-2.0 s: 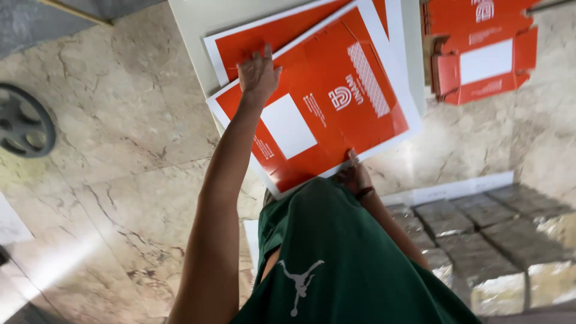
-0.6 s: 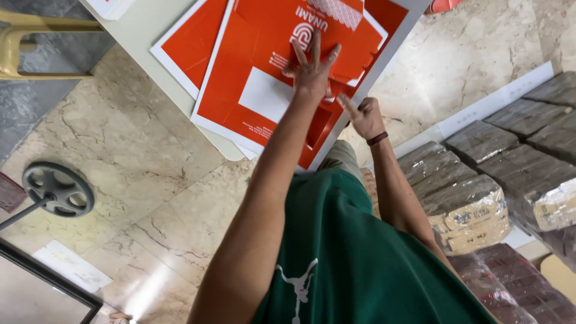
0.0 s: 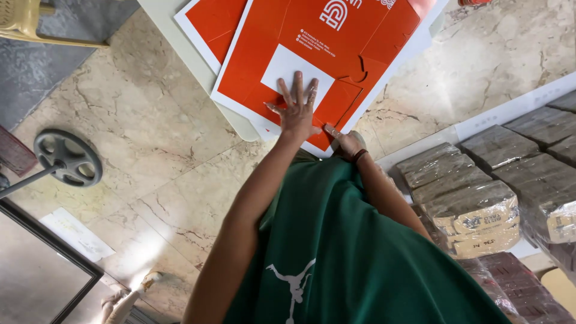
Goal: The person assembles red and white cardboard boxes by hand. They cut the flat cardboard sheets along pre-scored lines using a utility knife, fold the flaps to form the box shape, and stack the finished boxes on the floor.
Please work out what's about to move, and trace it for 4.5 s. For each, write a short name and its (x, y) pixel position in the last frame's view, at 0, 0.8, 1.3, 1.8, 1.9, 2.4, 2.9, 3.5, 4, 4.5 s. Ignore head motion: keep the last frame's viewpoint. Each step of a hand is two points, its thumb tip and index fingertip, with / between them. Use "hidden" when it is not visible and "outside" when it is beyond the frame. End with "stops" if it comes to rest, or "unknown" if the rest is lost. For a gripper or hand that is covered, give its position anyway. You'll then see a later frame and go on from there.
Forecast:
red UNAMI die-cut box blanks: (322, 50) (318, 55) (321, 41) (323, 80) (326, 76) (291, 24) (313, 46) (301, 38) (304, 49) (303, 34)
red and white cardboard sheet borders: (322, 50) (318, 55) (321, 41) (323, 80) (326, 76) (289, 18) (313, 46) (300, 36) (298, 48) (299, 34)
left hand: (317, 131)/(315, 81) (291, 119)/(299, 68) (280, 63)/(261, 28) (278, 58)/(261, 39) (282, 61)/(275, 44) (286, 100)/(278, 94) (350, 115)/(344, 120) (382, 49)/(368, 4) (373, 44)/outside (374, 65)/(380, 6)
right hand: (327, 131)/(333, 136) (323, 145)/(323, 137) (329, 133)/(329, 136) (355, 134)/(360, 133) (358, 132)/(365, 132) outside (426, 49)/(431, 45) (390, 17)/(408, 9) (397, 49)/(425, 48) (401, 49)/(401, 62)

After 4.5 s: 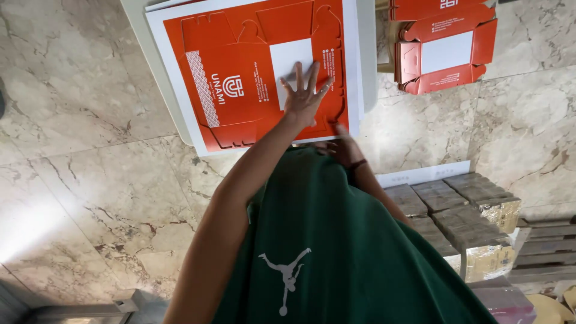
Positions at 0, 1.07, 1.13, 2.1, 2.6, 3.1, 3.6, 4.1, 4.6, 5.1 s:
red UNAMI die-cut box blanks: (263, 76) (264, 87) (264, 87) (267, 81) (270, 77) (275, 74) (277, 83) (270, 83) stops
left hand: (314, 121)/(329, 79) (318, 128)/(330, 77) (316, 124)/(330, 76) (273, 132)/(271, 86) (271, 122)/(278, 83) (269, 119)/(269, 75) (234, 92)/(219, 61) (204, 117)/(178, 109) (201, 114)/(181, 109) (191, 117)/(162, 103)
right hand: (333, 121)/(333, 128) (318, 130)/(320, 137) (319, 129)/(320, 136) (275, 143)/(281, 139) (272, 126)/(273, 138) (276, 129)/(283, 134) (337, 142)/(337, 146) (336, 83)/(356, 67) (338, 72)/(360, 56) (351, 63)/(367, 49)

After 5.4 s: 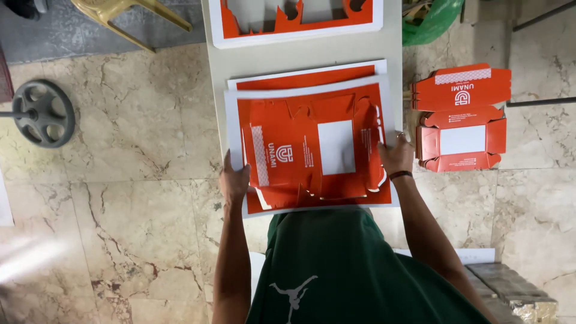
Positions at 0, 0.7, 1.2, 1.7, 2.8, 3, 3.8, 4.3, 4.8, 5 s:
red UNAMI die-cut box blanks: (312, 150) (317, 152) (317, 151) (317, 151) (317, 151) (317, 151) (312, 143) (302, 146) (282, 154) (280, 141)
red and white cardboard sheet borders: (312, 148) (313, 149) (305, 15) outside outside outside outside stops
left hand: (248, 167)/(231, 151) (242, 159)/(224, 144) (225, 37)/(202, 17) outside (253, 50)/(254, 42) (252, 47)/(250, 26) (267, 147)/(242, 135) (249, 155)/(246, 144) (229, 152)/(224, 137) (217, 143)/(210, 126)
right hand: (379, 143)/(393, 139) (386, 140)/(400, 133) (383, 8)/outside outside (347, 33)/(345, 18) (340, 40)/(339, 15) (363, 142)/(382, 126) (351, 142)/(363, 132) (336, 147)/(344, 145) (353, 155)/(354, 151)

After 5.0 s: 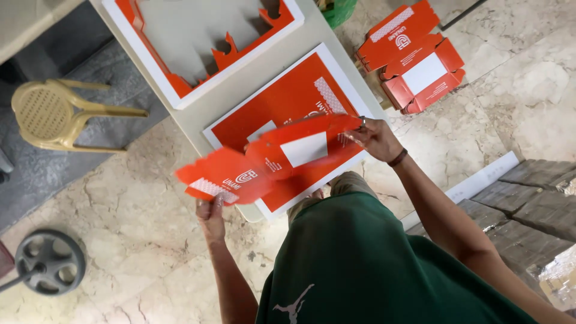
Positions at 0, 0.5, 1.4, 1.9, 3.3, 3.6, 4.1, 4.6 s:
red UNAMI die-cut box blanks: (275, 160) (298, 131) (422, 58) (404, 65) (412, 57) stops
left hand: (222, 193)/(208, 183) (245, 161)/(232, 145) (388, 19)/(389, 7) (371, 53)/(364, 49) (247, 180)/(237, 177) (242, 180)/(237, 176) (242, 178)/(236, 174) (246, 177)/(238, 173)
right hand: (343, 135)/(342, 131) (371, 116)/(369, 110) (463, 96)/(464, 99) (425, 96)/(428, 103) (366, 134)/(374, 120) (365, 131)/(374, 113) stops

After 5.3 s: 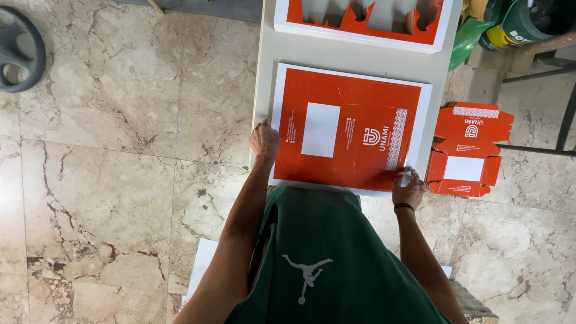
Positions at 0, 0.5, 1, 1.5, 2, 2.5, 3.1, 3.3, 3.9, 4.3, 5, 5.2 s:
red UNAMI printed sheets with white border: (347, 131) (348, 132) (346, 134) (344, 134) (342, 134) (335, 149) (334, 145) (338, 143) (334, 151) (337, 148) stops
left hand: (273, 133)/(270, 126) (275, 133)/(270, 124) (280, 140)/(279, 142) (293, 161)/(285, 148) (287, 187)/(285, 179) (266, 191)/(261, 178) (391, 174)/(374, 138) (385, 171)/(374, 134) (369, 169)/(389, 142) (369, 174)/(379, 146) (335, 188)/(362, 189) (337, 184)/(369, 188)
right hand: (397, 179)/(413, 170) (397, 178)/(413, 168) (397, 179)/(414, 170) (395, 179)/(412, 169) (405, 181)/(423, 179) (392, 209)/(391, 199) (393, 194)/(391, 200) (401, 197)/(396, 206) (399, 108)/(398, 111) (392, 118)/(405, 133) (353, 199)/(342, 200) (333, 205)/(343, 199)

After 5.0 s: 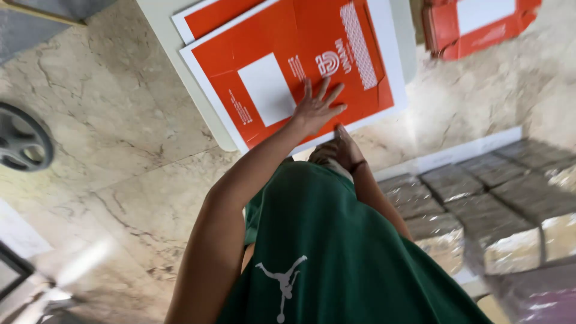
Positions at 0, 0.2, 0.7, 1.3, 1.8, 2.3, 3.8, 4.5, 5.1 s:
red UNAMI printed sheets with white border: (295, 72) (297, 71) (315, 77) (320, 80) (312, 73) (307, 82) (317, 83) (368, 146) (315, 115)
left hand: (312, 121)/(344, 106) (311, 115)/(349, 101) (318, 105)/(357, 93) (326, 113)/(354, 74) (280, 143)/(293, 101) (277, 140)/(293, 98) (242, 83)/(217, 56) (263, 93)/(224, 51) (242, 127)/(238, 114)
right hand: (339, 122)/(335, 125) (327, 135)/(334, 124) (348, 117)/(353, 138) (341, 126)/(352, 151) (299, 132)/(299, 140) (291, 146)/(290, 145) (319, 143)/(324, 149) (410, 225)/(417, 225) (395, 80)/(415, 67)

